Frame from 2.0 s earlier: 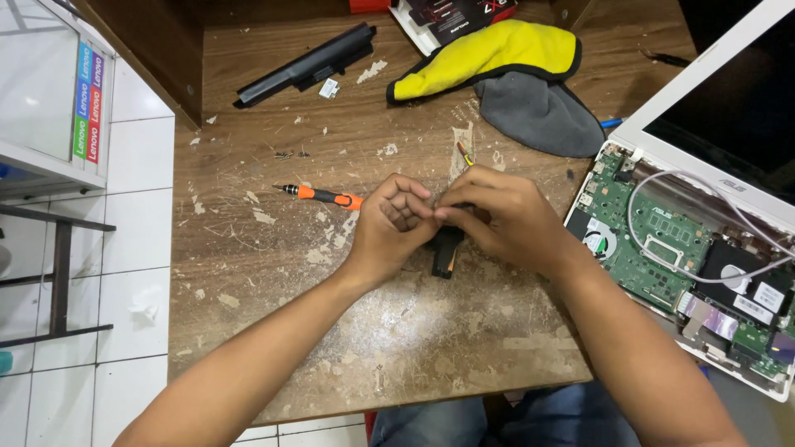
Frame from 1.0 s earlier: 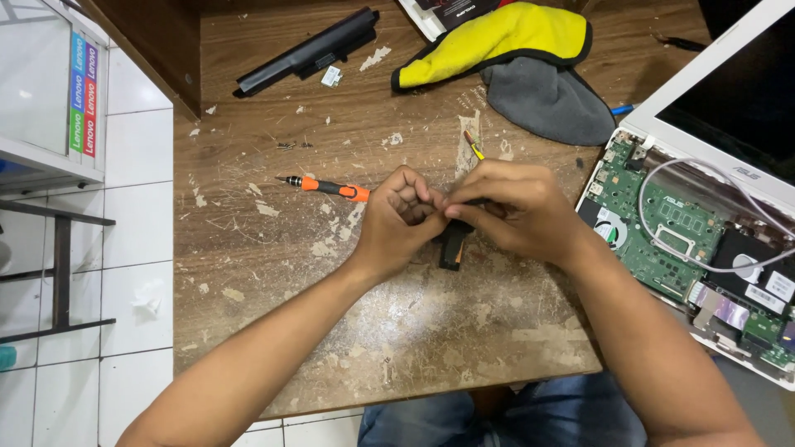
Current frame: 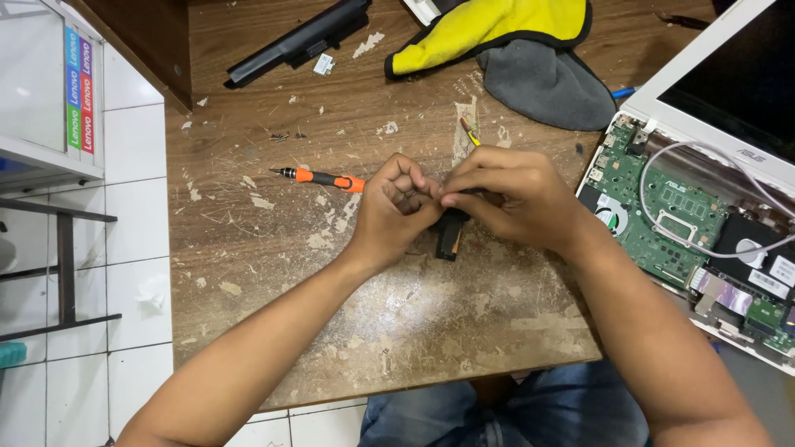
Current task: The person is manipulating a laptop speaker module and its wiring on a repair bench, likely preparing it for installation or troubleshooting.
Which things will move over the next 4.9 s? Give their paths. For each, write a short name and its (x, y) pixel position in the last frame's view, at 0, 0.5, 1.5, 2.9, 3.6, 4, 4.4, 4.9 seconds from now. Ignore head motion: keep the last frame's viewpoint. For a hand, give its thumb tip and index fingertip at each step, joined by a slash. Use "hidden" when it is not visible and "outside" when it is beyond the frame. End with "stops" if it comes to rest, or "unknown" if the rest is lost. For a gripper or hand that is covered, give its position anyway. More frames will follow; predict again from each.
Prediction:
rectangular black speaker module: hidden hidden (467, 188) hidden hidden (490, 189) (477, 185) (483, 178)
left hand: (444, 200)/(422, 185) (445, 199)/(423, 183) (446, 211)/(426, 201) (441, 193)/(424, 183) (445, 201)/(431, 179) (452, 205)/(427, 178) stops
right hand: (443, 192)/(438, 189) (445, 193)/(439, 190) (440, 199)/(445, 204) (443, 196)/(445, 196) (447, 196)/(445, 199) (448, 190)/(446, 196) (448, 189)/(447, 194) (453, 181)/(454, 184)

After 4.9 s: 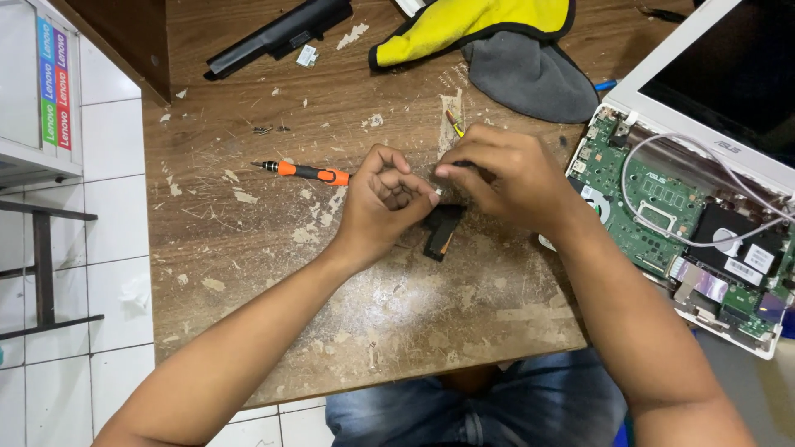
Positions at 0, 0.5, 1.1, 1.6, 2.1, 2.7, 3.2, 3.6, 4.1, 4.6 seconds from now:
L-shaped black speaker module with copper strip: (441, 230) (441, 230) (441, 230) (441, 230) (441, 230) (441, 230) (441, 230) (451, 227) (458, 222) (455, 199)
rectangular black speaker module: (465, 169) (469, 163) (462, 159) (457, 164) (421, 188) (406, 167) (430, 191) (439, 182) (440, 218) (440, 218)
left hand: (436, 196)/(406, 170) (434, 196)/(408, 173) (436, 197)/(414, 173) (436, 196)/(415, 171) (405, 169)/(398, 157) (402, 195)/(406, 168) (413, 219)/(438, 188) (448, 247)/(428, 213) (444, 246)/(450, 202) (461, 235)/(433, 168)
right hand: (437, 173)/(439, 176) (439, 169)/(439, 171) (447, 163)/(442, 173) (439, 170)/(437, 178) (448, 159)/(453, 162) (428, 209)/(427, 207) (452, 192)/(457, 191) (464, 194)/(469, 188) (470, 200)/(470, 193) (467, 183)/(460, 180)

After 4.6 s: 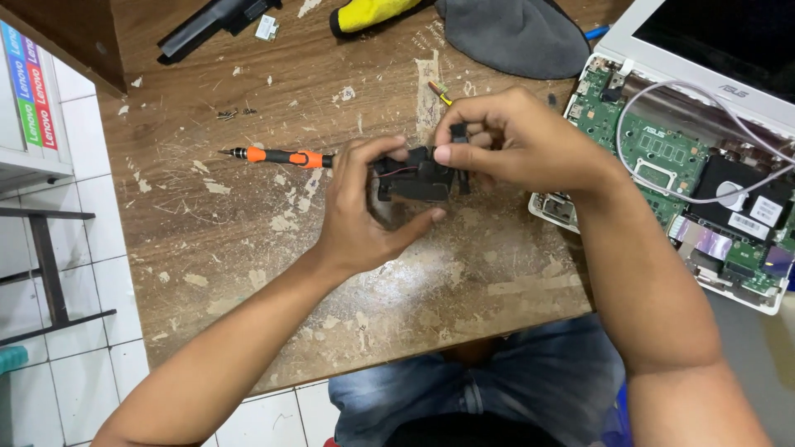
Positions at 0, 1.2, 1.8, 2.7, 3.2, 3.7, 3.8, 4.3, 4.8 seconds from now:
L-shaped black speaker module with copper strip: (416, 176) (397, 177) (383, 159) (395, 163) (394, 171) (396, 172) (394, 173) (389, 173) (386, 172)
left hand: (438, 212)/(403, 141) (414, 183)/(416, 154) (398, 164)/(396, 141) (394, 174)/(408, 156) (419, 181)/(417, 169) (425, 184)/(416, 150) stops
right hand: (442, 155)/(436, 152) (413, 150)/(424, 134) (422, 150)/(413, 144) (428, 131)/(425, 133) (427, 154)/(417, 151) (429, 140)/(420, 147) (428, 148)/(416, 156) (425, 162)/(422, 160) (425, 161)/(425, 162)

